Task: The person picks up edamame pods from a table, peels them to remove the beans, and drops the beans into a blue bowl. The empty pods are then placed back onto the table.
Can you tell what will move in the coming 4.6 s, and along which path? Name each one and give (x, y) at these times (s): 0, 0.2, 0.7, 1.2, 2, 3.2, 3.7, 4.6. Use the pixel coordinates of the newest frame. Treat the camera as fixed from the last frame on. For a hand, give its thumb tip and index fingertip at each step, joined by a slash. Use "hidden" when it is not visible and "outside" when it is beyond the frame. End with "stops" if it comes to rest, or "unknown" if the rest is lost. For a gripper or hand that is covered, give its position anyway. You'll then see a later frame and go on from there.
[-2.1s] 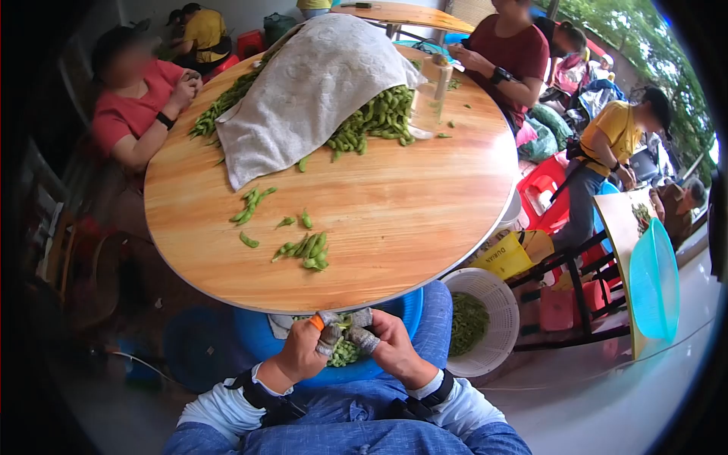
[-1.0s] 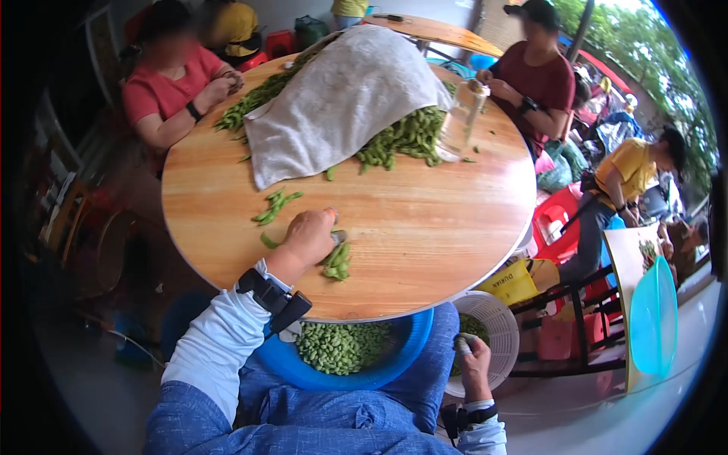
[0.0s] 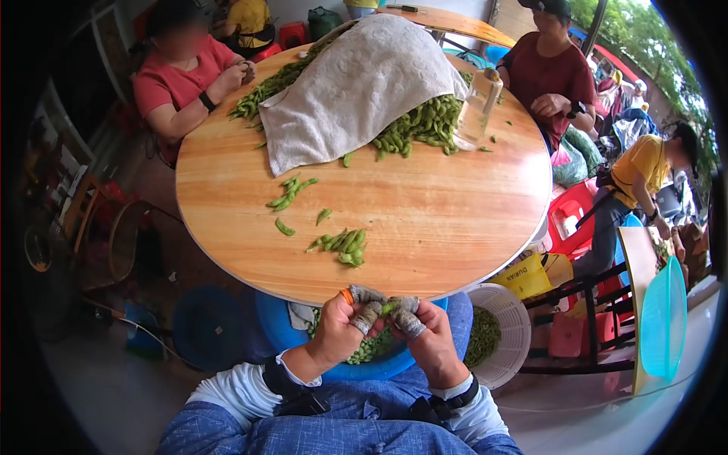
green edamame pod: (388, 307) (386, 311) (385, 316) (379, 322) (490, 333) hidden hidden hidden
green edamame pod: (324, 215) (324, 215) (324, 215) (324, 215) hidden (374, 319) (386, 323) (376, 334)
left hand: (377, 308)/(383, 304) (373, 315)/(382, 302) (362, 325)/(374, 308) (368, 330)/(376, 324) (331, 226)/(323, 217) (374, 326)/(376, 329) (361, 338)/(367, 321) (365, 331)/(370, 328)
right hand: (398, 316)/(389, 310) (392, 318)/(384, 310) (390, 322)/(382, 315) (387, 336)/(382, 328) (500, 335)/(497, 331) (394, 326)/(392, 301) (396, 327)/(388, 321) (379, 337)/(380, 331)

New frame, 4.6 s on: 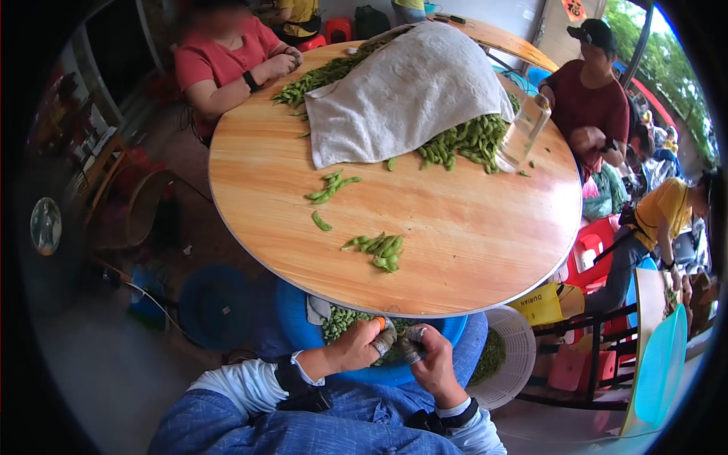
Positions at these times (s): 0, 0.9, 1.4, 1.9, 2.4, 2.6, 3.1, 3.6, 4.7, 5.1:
green edamame pod: (354, 241) (375, 270) (389, 288) (408, 268) (429, 269) (424, 268) (422, 269) (389, 315) (401, 332) (386, 336)
left hand: (389, 337)/(393, 335) (352, 239)/(351, 231) (409, 303)/(404, 285) (388, 276)/(387, 271) (388, 277)/(389, 267) (388, 278)/(390, 270) (381, 280)/(385, 283) (379, 310)/(393, 323) (375, 338)/(373, 336) (366, 346)/(365, 341)
right hand: (403, 344)/(405, 339) (476, 349)/(476, 341) (405, 313)/(402, 295) (436, 273)/(437, 257) (443, 269)/(439, 263) (436, 275)/(431, 262) (426, 287)/(418, 272) (409, 328)/(396, 304) (404, 339)/(396, 333) (395, 337)/(389, 331)

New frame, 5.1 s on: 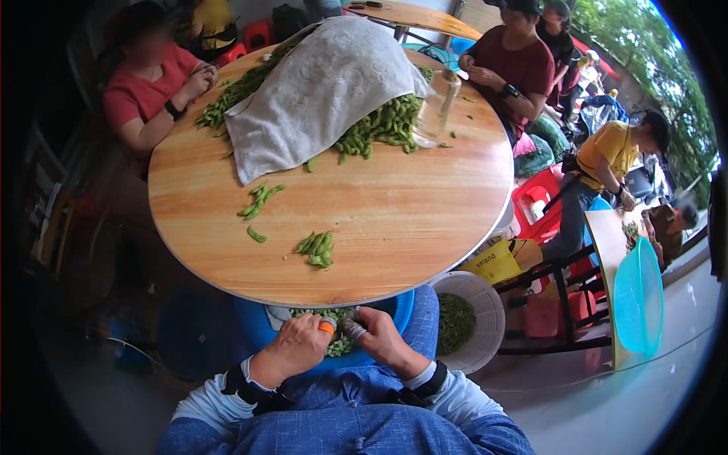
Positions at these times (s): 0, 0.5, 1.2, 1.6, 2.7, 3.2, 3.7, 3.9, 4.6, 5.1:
green edamame pod: (341, 326) (333, 321) (336, 326) (338, 325) (440, 322) hidden hidden hidden hidden hidden
left hand: (321, 339)/(318, 335) (318, 336)/(321, 322) (333, 322)/(337, 326) (327, 322)/(331, 332) (323, 250)/(317, 241) (311, 236)/(315, 228) (332, 281)/(340, 271) (333, 294)/(334, 281) (331, 297)/(346, 282) (331, 292)/(329, 266)
right hand: (346, 326)/(340, 321) (340, 326)/(333, 323) (343, 325)/(338, 321) (344, 332)/(339, 328) (443, 318)/(440, 317) (409, 315)/(405, 311) (356, 297)/(351, 277) (343, 298)/(340, 278) (339, 302)/(331, 291) (351, 296)/(344, 289)

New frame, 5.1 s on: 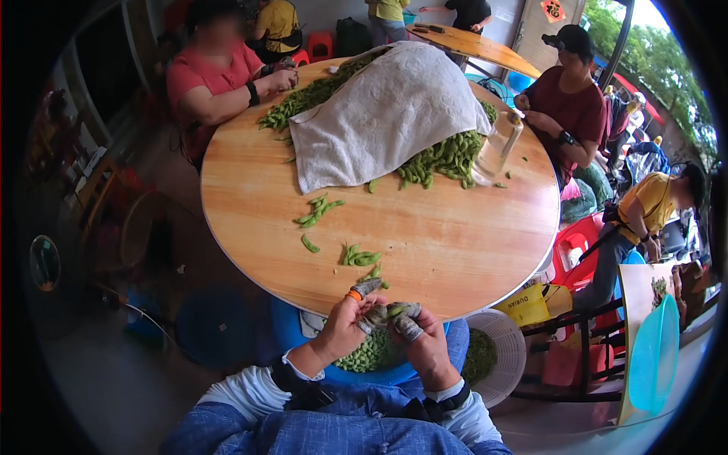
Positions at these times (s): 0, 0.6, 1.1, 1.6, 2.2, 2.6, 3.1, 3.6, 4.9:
green edamame pod: (394, 311) (392, 310) (387, 316) (387, 322) (388, 326) (386, 325) (382, 331) stops
left hand: (378, 311)/(380, 287) (385, 322)/(388, 305) (380, 328)/(383, 311) (380, 334)/(381, 327) (379, 335)/(380, 330) (367, 338)/(376, 322) (365, 345)/(374, 323) (363, 349)/(368, 333) (374, 338)/(380, 344)
right hand: (398, 319)/(392, 311) (393, 322)/(390, 309) (396, 327)/(388, 320) (393, 327)/(386, 322) (392, 334)/(386, 326) (391, 332)/(385, 324) (396, 338)/(387, 335) (392, 333)/(384, 329) (388, 339)/(383, 329)

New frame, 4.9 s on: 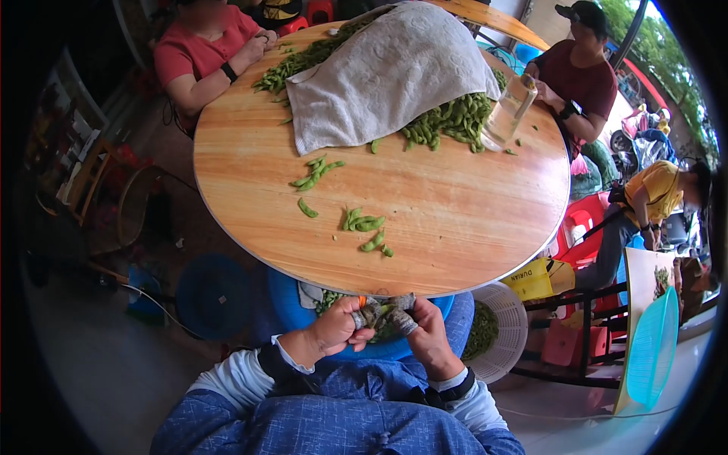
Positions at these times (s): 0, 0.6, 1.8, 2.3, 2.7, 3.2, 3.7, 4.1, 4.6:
green edamame pod: (383, 308) (381, 311) (377, 304) (376, 308) (375, 313) (380, 323) (499, 342) hidden hidden
green edamame pod: hidden hidden hidden hidden hidden hidden hidden (369, 220) (386, 256)
left hand: (376, 313)/(382, 319) (382, 317)/(384, 306) (371, 304)/(372, 290) (356, 314)/(362, 303) (369, 324)/(372, 305) (375, 332)/(377, 318) (366, 237)/(363, 225) (364, 225)/(367, 217) (382, 262)/(380, 248)
right hand: (392, 314)/(386, 302) (390, 318)/(382, 305) (382, 316)/(376, 301) (385, 320)/(380, 309) (381, 324)/(377, 316) (392, 329)/(388, 321) (499, 342)/(500, 340) (473, 329)/(473, 325) (374, 288)/(366, 273)

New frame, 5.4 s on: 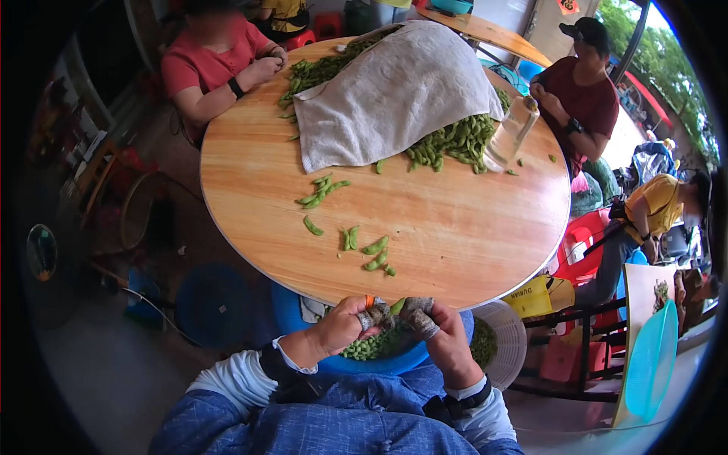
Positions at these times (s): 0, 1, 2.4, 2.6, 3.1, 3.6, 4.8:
green edamame pod: (397, 307) (392, 313) (441, 335) hidden hidden hidden hidden
green edamame pod: (375, 262) (375, 262) (375, 262) (377, 272) (383, 303) (390, 315) (400, 317)
left hand: (384, 312)/(391, 319) (380, 325)/(378, 311) (367, 348)/(362, 328) (372, 279)/(368, 268) (379, 302)/(377, 292) (387, 323)/(390, 324) (390, 325)/(400, 323)
right hand: (412, 314)/(403, 307) (403, 318)/(393, 310) (451, 339)/(452, 332) (519, 343)/(522, 337) (405, 299)/(395, 288) (403, 318)/(396, 308) (403, 325)/(396, 313)

